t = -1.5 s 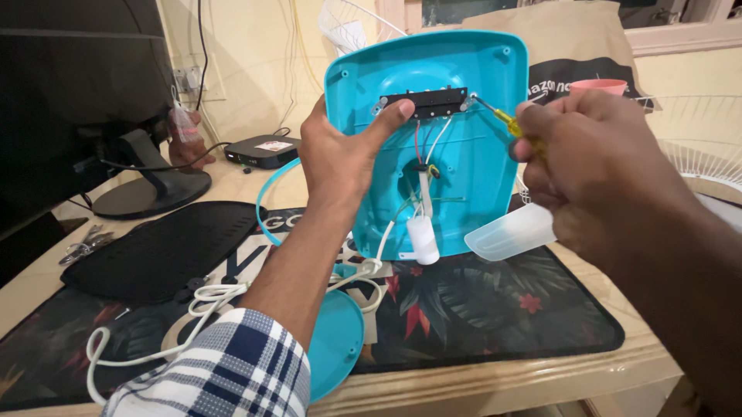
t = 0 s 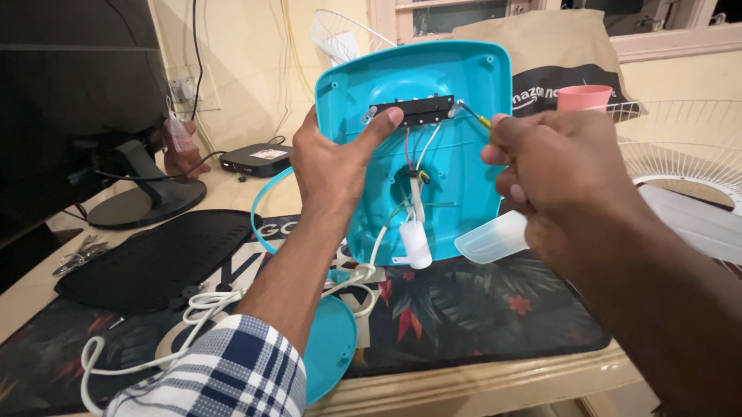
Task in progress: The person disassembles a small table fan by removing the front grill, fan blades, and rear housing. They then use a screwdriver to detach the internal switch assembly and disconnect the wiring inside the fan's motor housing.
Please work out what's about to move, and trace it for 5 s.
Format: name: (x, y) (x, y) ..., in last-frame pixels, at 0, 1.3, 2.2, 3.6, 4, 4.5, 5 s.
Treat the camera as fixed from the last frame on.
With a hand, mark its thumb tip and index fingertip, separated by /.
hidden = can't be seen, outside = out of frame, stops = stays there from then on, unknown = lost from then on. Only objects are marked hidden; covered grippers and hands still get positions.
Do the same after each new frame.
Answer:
yellow-handled screwdriver: (492, 127) (497, 114) (514, 128) (515, 134) (516, 115) (498, 117) (507, 140)
right hand: (499, 123)/(499, 151) (500, 116)/(515, 130) (519, 150)/(529, 141) (521, 115)/(526, 134) (505, 124)/(528, 115) (497, 115)/(503, 125) (504, 116)/(503, 146)

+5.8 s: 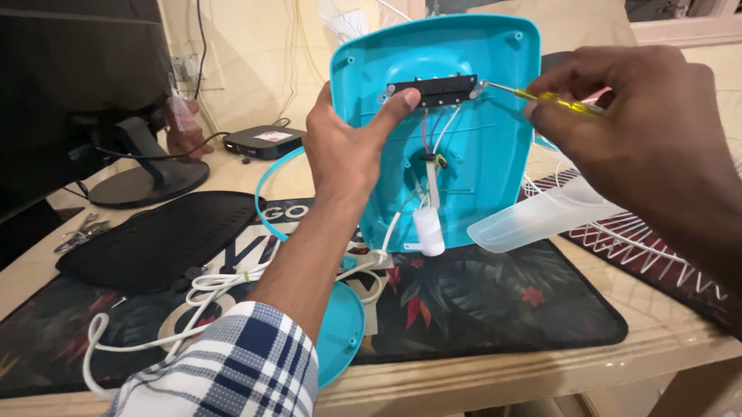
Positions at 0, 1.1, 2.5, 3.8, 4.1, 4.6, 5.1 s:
yellow-handled screwdriver: (540, 100) (530, 90) (544, 92) (527, 103) (534, 102) (523, 92) (534, 114)
right hand: (534, 107)/(539, 93) (527, 107)/(533, 89) (537, 92)/(547, 84) (526, 118)/(536, 105) (518, 113)/(540, 101) (518, 97)/(539, 114) (534, 93)/(539, 111)

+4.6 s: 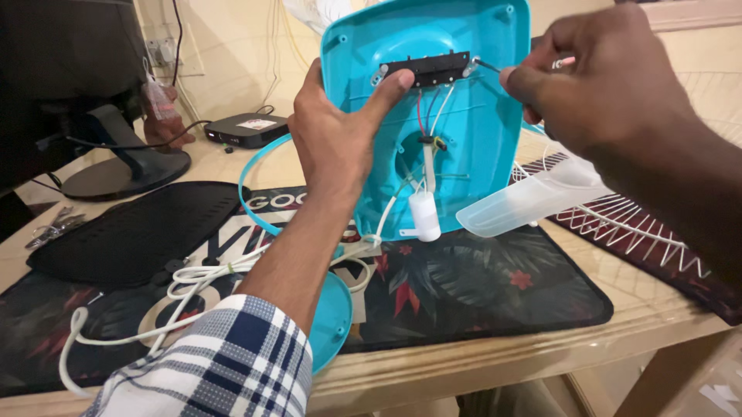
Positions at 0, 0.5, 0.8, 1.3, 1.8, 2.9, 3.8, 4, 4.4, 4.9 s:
yellow-handled screwdriver: (515, 75) (525, 99) (529, 97) (524, 75) (524, 76) (536, 73) (535, 106) (528, 95) (543, 69) (529, 75)
left hand: (410, 77)/(365, 70) (411, 81)/(371, 65) (412, 81)/(370, 69) (416, 78)/(371, 66) (415, 82)/(375, 65) (418, 82)/(377, 65) (418, 82)/(379, 63) (417, 83)/(377, 66) (416, 82)/(373, 65) (421, 83)/(379, 63)
right hand: (510, 80)/(530, 98) (526, 76)/(530, 95) (529, 88)/(525, 96) (517, 82)/(530, 76) (531, 64)/(521, 91) (534, 78)/(536, 81) (548, 82)/(512, 111) (537, 85)/(537, 106) (527, 80)/(543, 66) (521, 77)/(530, 78)

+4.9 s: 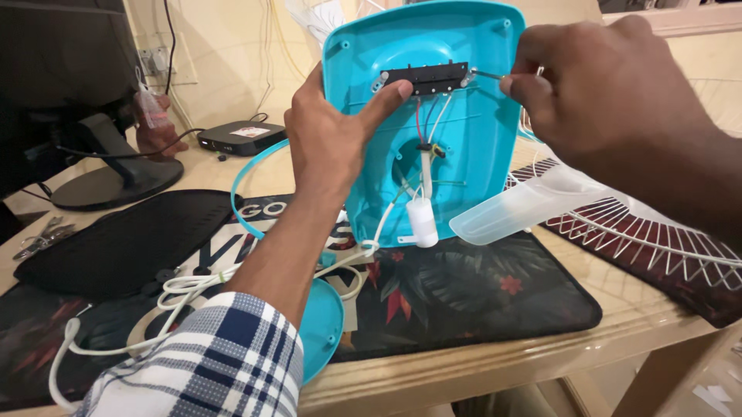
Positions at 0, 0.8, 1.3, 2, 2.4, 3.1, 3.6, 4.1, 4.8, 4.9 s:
yellow-handled screwdriver: (516, 80) (522, 103) (518, 75) (517, 84) (524, 98) (511, 80) (509, 78) (518, 92) (516, 80) (520, 77)
left hand: (412, 88)/(370, 68) (405, 82)/(370, 71) (395, 78)/(372, 80) (411, 79)/(377, 81) (413, 79)/(379, 79) (410, 81)/(373, 82) (417, 87)/(374, 79) (411, 87)/(372, 77) (408, 88)/(368, 82) (410, 88)/(367, 82)
right hand: (508, 82)/(517, 82) (531, 83)/(528, 104) (512, 79)/(522, 68) (531, 76)/(526, 93) (521, 75)/(502, 108) (519, 88)/(537, 90) (507, 78)/(539, 95) (526, 82)/(541, 89) (519, 79)/(526, 76) (521, 81)/(534, 79)

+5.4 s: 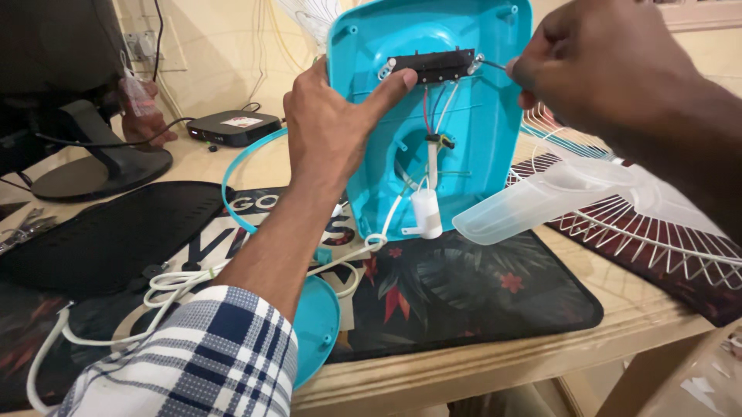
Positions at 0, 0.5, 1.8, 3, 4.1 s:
yellow-handled screwdriver: (516, 72) (527, 101) (531, 81) (512, 77) (538, 118)
right hand: (524, 69)/(536, 94) (521, 85)/(523, 92) (523, 61)/(529, 95) (515, 79)/(531, 105) (536, 105)/(517, 102)

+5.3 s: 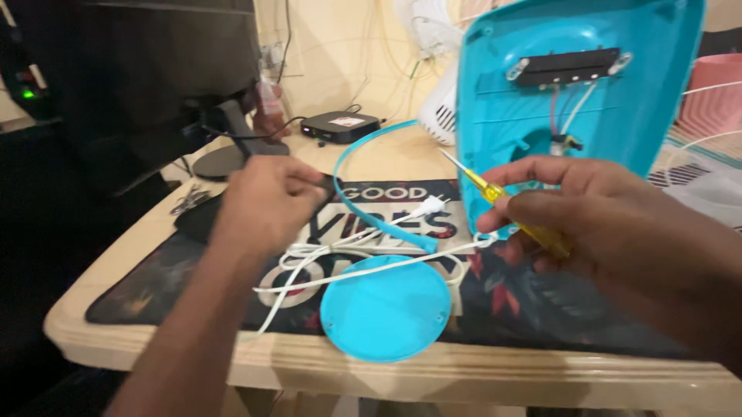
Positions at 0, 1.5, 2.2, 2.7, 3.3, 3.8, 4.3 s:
yellow-handled screwdriver: (506, 203) (480, 238) (485, 248) (491, 252) stops
left hand: (318, 196)/(314, 181) (356, 240)/(364, 231) (370, 239)/(366, 237) (343, 232)/(354, 226) (345, 227)/(354, 221) (357, 239)/(367, 232) (350, 223)/(351, 217)
right hand: (506, 205)/(491, 191) (485, 250)/(482, 241) (494, 263)/(493, 257) (495, 258)/(489, 259) (503, 264)/(499, 261) (505, 263)/(499, 261) (503, 263)/(498, 268)

